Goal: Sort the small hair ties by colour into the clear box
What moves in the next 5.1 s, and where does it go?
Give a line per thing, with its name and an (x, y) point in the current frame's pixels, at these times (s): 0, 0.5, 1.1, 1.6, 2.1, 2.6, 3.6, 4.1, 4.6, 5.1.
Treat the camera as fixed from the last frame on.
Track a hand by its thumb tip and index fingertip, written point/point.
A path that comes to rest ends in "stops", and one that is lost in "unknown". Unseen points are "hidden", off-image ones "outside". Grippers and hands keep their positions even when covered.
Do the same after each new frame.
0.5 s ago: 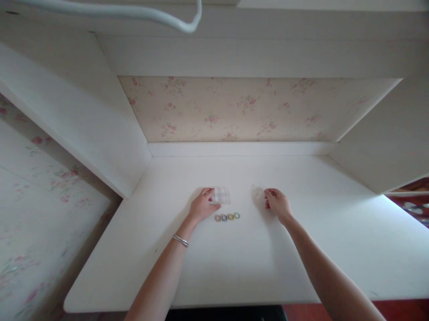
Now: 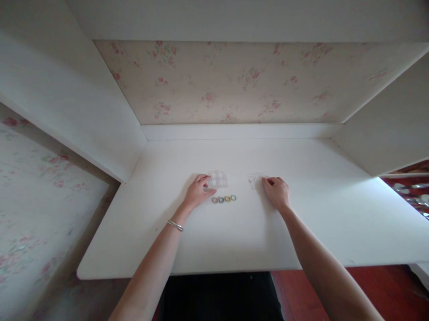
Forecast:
pink hair tie: hidden hidden hidden hidden (214, 182) (217, 173) (216, 175) (215, 177) hidden hidden
left hand: (215, 191)/(213, 178) (213, 197)/(214, 197) (217, 204)/(218, 202) (213, 201)/(216, 198) (212, 184)/(214, 182) (217, 174)/(218, 175) (214, 205)/(217, 202) (213, 206)/(216, 203) (216, 202)/(218, 201) (210, 194)/(212, 193)
right hand: (265, 179)/(265, 182) (270, 176)/(268, 181) (272, 177)/(269, 180) (265, 184)/(262, 187) (219, 204)/(215, 201) (220, 203)/(216, 202) (220, 174)/(218, 176) (229, 171)/(225, 173) (234, 197)/(231, 196) (224, 203)/(220, 202)

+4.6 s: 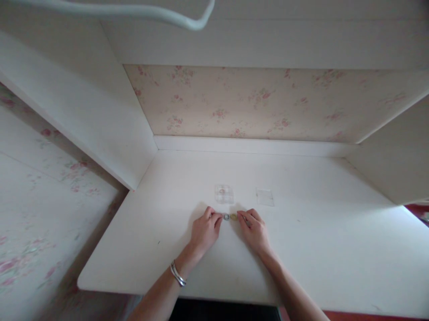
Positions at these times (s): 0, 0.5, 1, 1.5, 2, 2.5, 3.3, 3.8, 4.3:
pink hair tie: hidden (217, 207) (224, 189) hidden hidden hidden hidden hidden hidden
pink hair tie: hidden hidden hidden (221, 214) (226, 196) (227, 188) hidden hidden hidden
pink hair tie: hidden hidden hidden hidden hidden hidden hidden (217, 212) (223, 187)
left hand: (221, 219)/(223, 218) (216, 210)/(217, 209) (223, 191)/(224, 190) (213, 197)/(215, 197) (218, 223)/(222, 219) (217, 222)/(221, 220) (221, 222)/(222, 222) (218, 213)/(218, 216) (223, 187)/(223, 187)
right hand: (240, 215)/(237, 213) (229, 222)/(225, 219) (224, 220)/(221, 219) (225, 219)/(221, 218) (230, 199)/(226, 197) (229, 187)/(227, 188) (246, 215)/(242, 213) (244, 218)/(239, 216) (223, 226)/(220, 222)

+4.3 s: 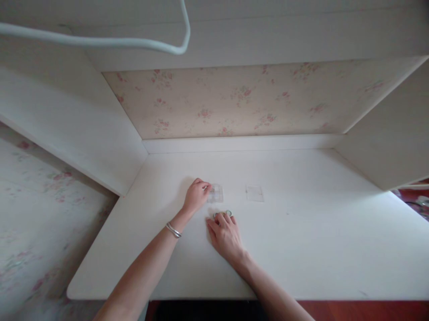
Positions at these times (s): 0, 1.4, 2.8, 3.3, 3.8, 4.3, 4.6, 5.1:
pink hair tie: (206, 218) (211, 189) hidden hidden hidden hidden hidden hidden
blue hair tie: hidden hidden (217, 213) (218, 190) (216, 190) (216, 190) (216, 190) hidden
blue hair tie: hidden hidden hidden hidden hidden hidden (214, 215) (220, 192)
left hand: (210, 186)/(211, 187) (198, 215)/(201, 218) (215, 213)/(217, 212) (217, 193)/(219, 192) (209, 187)/(210, 186) (200, 212)/(202, 212) stops
right hand: (211, 225)/(208, 222) (212, 186)/(211, 189) (242, 203)/(239, 202) (242, 203)/(239, 202) (243, 203)/(240, 203) (219, 220)/(215, 218) (217, 219)/(214, 219) (222, 194)/(220, 193)

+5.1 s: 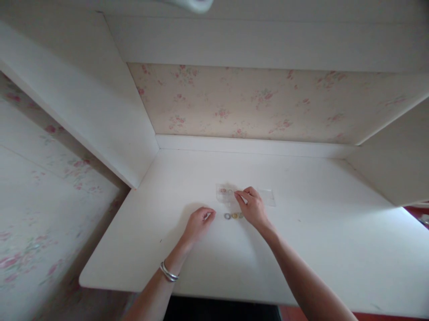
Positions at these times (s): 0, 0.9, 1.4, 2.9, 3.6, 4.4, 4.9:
left hand: (215, 213)/(217, 214) (226, 221)/(229, 218) (230, 220)/(233, 220) (221, 216)/(224, 217) (221, 220)/(225, 218) (225, 221)/(228, 222) (227, 207)/(227, 211)
right hand: (238, 195)/(234, 194) (254, 206)/(250, 205) (258, 205)/(253, 205) (237, 225)/(231, 222) (236, 209)/(232, 209) (248, 197)/(245, 196) (253, 206)/(248, 205)

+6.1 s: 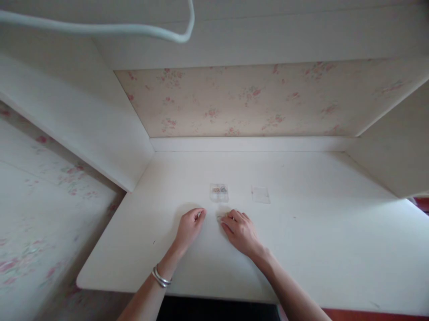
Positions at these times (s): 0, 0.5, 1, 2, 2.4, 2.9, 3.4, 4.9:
blue hair tie: (219, 219) (217, 218) (223, 188) hidden hidden hidden hidden hidden
left hand: (206, 212)/(207, 212) (206, 216)/(209, 217) (204, 217)/(208, 218) (229, 220)/(231, 218) (229, 218)/(229, 219) (219, 219)/(223, 220) (216, 199)/(218, 198) (204, 218)/(208, 218)
right hand: (225, 223)/(222, 222) (220, 220)/(219, 223) (224, 187)/(223, 189) (245, 212)/(242, 210) (247, 211)/(243, 210) (245, 212)/(242, 212) (246, 212)/(243, 212) (220, 200)/(217, 199)

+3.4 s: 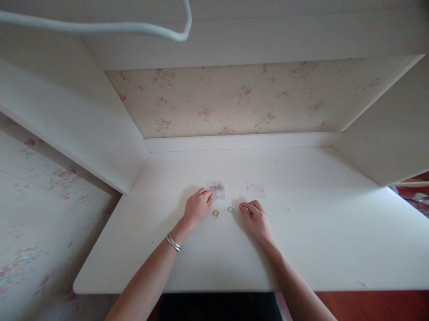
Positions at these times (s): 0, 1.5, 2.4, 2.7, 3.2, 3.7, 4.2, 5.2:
yellow hair tie: hidden hidden hidden hidden (217, 211) (214, 195) hidden hidden
yellow hair tie: hidden hidden hidden hidden hidden hidden (214, 213) (212, 194)
left hand: (213, 195)/(215, 195) (202, 215)/(205, 215) (214, 216)/(216, 216) (215, 214)/(218, 214) (215, 211)/(217, 215) (214, 192)/(215, 193) (202, 208)/(204, 210) (200, 216)/(204, 218)
right hand: (242, 207)/(239, 207) (216, 197)/(213, 196) (235, 212)/(231, 210) (236, 210)/(232, 209) (237, 210)/(232, 209) (236, 211)/(232, 210) (220, 220)/(216, 216) (213, 195)/(212, 196)

